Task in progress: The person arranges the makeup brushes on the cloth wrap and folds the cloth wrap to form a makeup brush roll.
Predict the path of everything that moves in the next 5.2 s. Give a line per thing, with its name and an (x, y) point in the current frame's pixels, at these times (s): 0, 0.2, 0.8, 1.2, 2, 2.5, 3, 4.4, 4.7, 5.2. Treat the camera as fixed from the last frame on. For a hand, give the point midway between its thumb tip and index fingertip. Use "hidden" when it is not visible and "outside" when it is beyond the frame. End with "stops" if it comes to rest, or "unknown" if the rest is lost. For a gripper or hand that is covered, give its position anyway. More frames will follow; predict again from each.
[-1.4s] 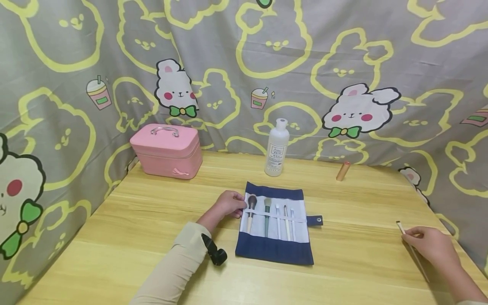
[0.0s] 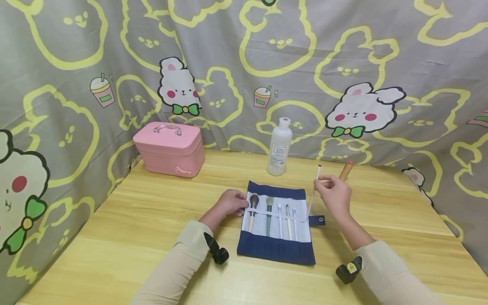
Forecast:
thin white makeup brush: (313, 191) (310, 189) (305, 200) (302, 210) (302, 222) (302, 222) (302, 223) (300, 196) stops
navy cloth brush wrap: (276, 223) (276, 222) (276, 223) (276, 223) (276, 223) (276, 223) (276, 223) (283, 225) (288, 225) (289, 221)
left hand: (248, 204) (248, 204) (248, 204) (248, 204) (247, 204) (248, 204) (248, 204) (241, 213) (245, 239) (257, 247)
right hand: (319, 181) (315, 179) (308, 195) (308, 206) (304, 214) (305, 209) (305, 213) (303, 260) (323, 243) (320, 234)

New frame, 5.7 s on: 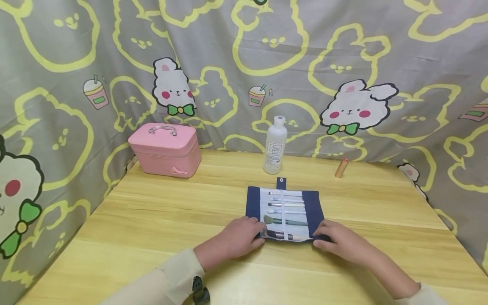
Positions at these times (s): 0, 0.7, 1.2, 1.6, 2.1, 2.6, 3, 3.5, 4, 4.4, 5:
navy cloth brush wrap: (285, 216) (285, 213) (285, 213) (285, 213) (285, 207) (285, 205) stops
left hand: (265, 237) (263, 227) (259, 230) (259, 230) (260, 211) (259, 199) (260, 196) (259, 195) (261, 201) (277, 206) (283, 208)
right hand: (313, 243) (316, 232) (317, 232) (319, 233) (318, 219) (316, 210) (315, 206) (315, 204) (315, 207) (303, 207) (287, 183)

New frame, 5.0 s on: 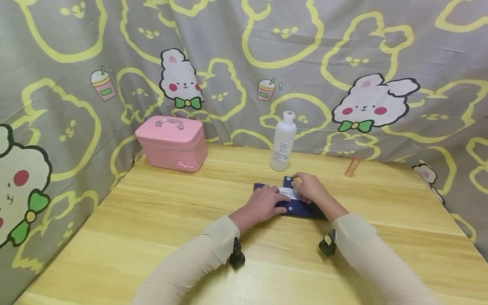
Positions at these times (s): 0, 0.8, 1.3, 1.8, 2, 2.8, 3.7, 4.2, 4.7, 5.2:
left hand: (290, 207) (289, 206) (286, 206) (288, 207) (290, 209) (288, 214) (289, 209) (273, 196) (269, 201) (268, 201)
right hand: (294, 181) (294, 196) (297, 210) (297, 215) (295, 214) (292, 214) (292, 211) (312, 197) (314, 204) (317, 206)

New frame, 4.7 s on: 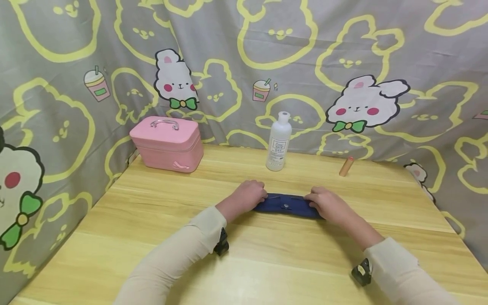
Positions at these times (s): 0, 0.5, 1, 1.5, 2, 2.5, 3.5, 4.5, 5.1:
right hand: (310, 203) (312, 205) (313, 209) (312, 204) (312, 205) (311, 220) (317, 212) (316, 207) unknown

